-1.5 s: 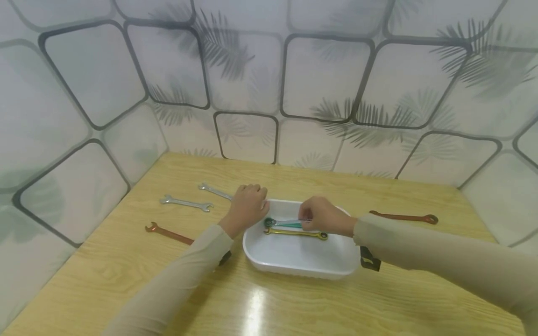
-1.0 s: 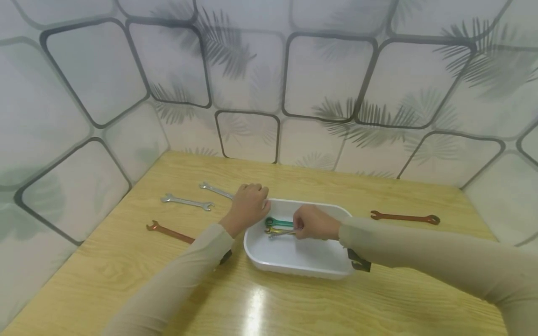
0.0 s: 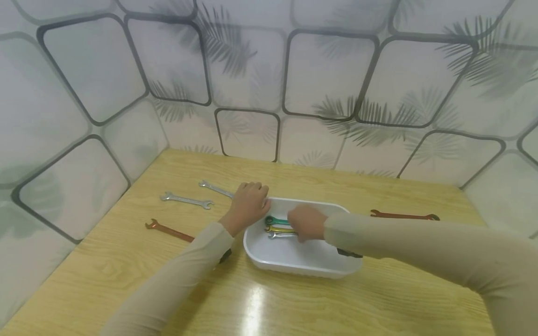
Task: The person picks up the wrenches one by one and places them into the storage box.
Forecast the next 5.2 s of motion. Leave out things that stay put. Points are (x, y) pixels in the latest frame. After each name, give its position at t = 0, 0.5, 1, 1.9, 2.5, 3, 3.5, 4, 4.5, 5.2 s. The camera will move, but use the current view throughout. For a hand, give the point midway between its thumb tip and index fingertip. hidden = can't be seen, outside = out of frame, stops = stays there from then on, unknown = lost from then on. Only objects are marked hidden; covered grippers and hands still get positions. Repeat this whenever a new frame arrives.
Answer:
right hand: (299, 232) (297, 234) (296, 235) (313, 224) (349, 197) (387, 185) (406, 189) (409, 196) (409, 203) (409, 214)

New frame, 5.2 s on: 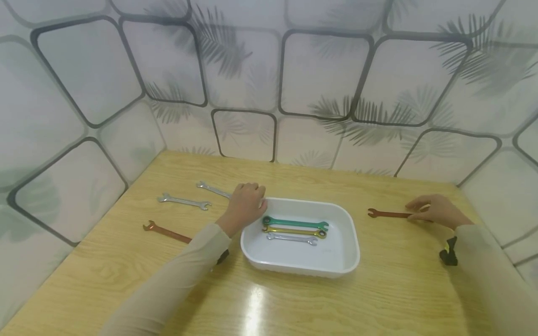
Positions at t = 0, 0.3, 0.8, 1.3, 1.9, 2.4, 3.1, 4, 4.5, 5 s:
red combination wrench: (401, 215) (401, 215) (401, 215) (400, 214) (401, 215) (400, 214) (399, 214) (401, 211) (403, 203) (406, 187)
right hand: (406, 212) (405, 213) (405, 216) (407, 216) (411, 218) (410, 219) (405, 216) (407, 217) (412, 210) (416, 194)

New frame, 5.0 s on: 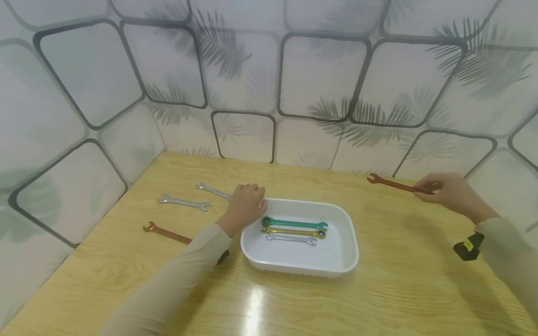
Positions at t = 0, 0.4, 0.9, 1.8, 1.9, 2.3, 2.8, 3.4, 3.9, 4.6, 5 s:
red combination wrench: (403, 187) (391, 184) (363, 188) (307, 219) (303, 222) (294, 228) (289, 233) (289, 235) (291, 239) (292, 244) (292, 245)
right hand: (413, 194) (401, 191) (373, 194) (322, 222) (319, 224) (307, 230) (299, 234) (296, 237) (296, 240) stops

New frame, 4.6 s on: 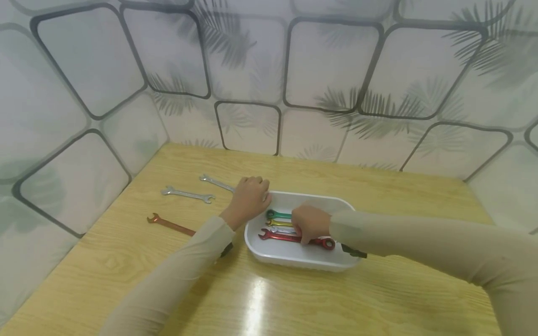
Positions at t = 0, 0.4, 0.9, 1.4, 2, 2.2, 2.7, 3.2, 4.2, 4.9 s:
left hand: (267, 193) (267, 193) (267, 193) (267, 193) (267, 194) (267, 193) (268, 193) (268, 193) (266, 191) (240, 181)
right hand: (303, 237) (302, 237) (306, 224) (335, 190) (337, 200) stops

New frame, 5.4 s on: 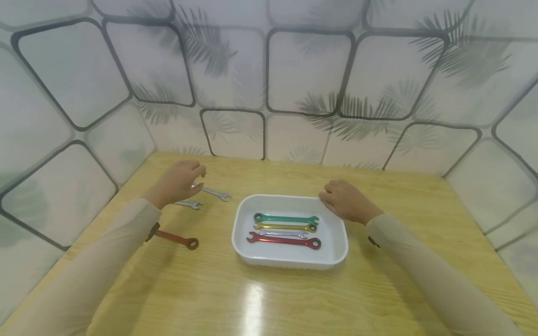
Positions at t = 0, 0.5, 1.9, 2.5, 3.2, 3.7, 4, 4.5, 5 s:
left hand: (204, 181) (205, 187) (205, 191) (206, 191) (202, 191) (206, 192) stops

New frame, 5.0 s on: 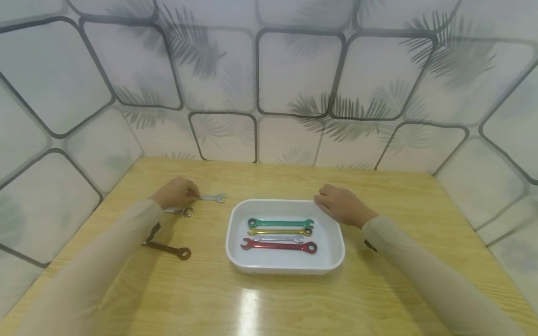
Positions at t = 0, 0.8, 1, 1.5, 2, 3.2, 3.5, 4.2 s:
silver open-end wrench: (205, 198) (206, 198) (206, 197) (207, 197) (208, 197) (207, 190) (208, 189) (215, 182)
left hand: (198, 199) (196, 202) (196, 202) (198, 201) (199, 199) (199, 194) (200, 193) (204, 186)

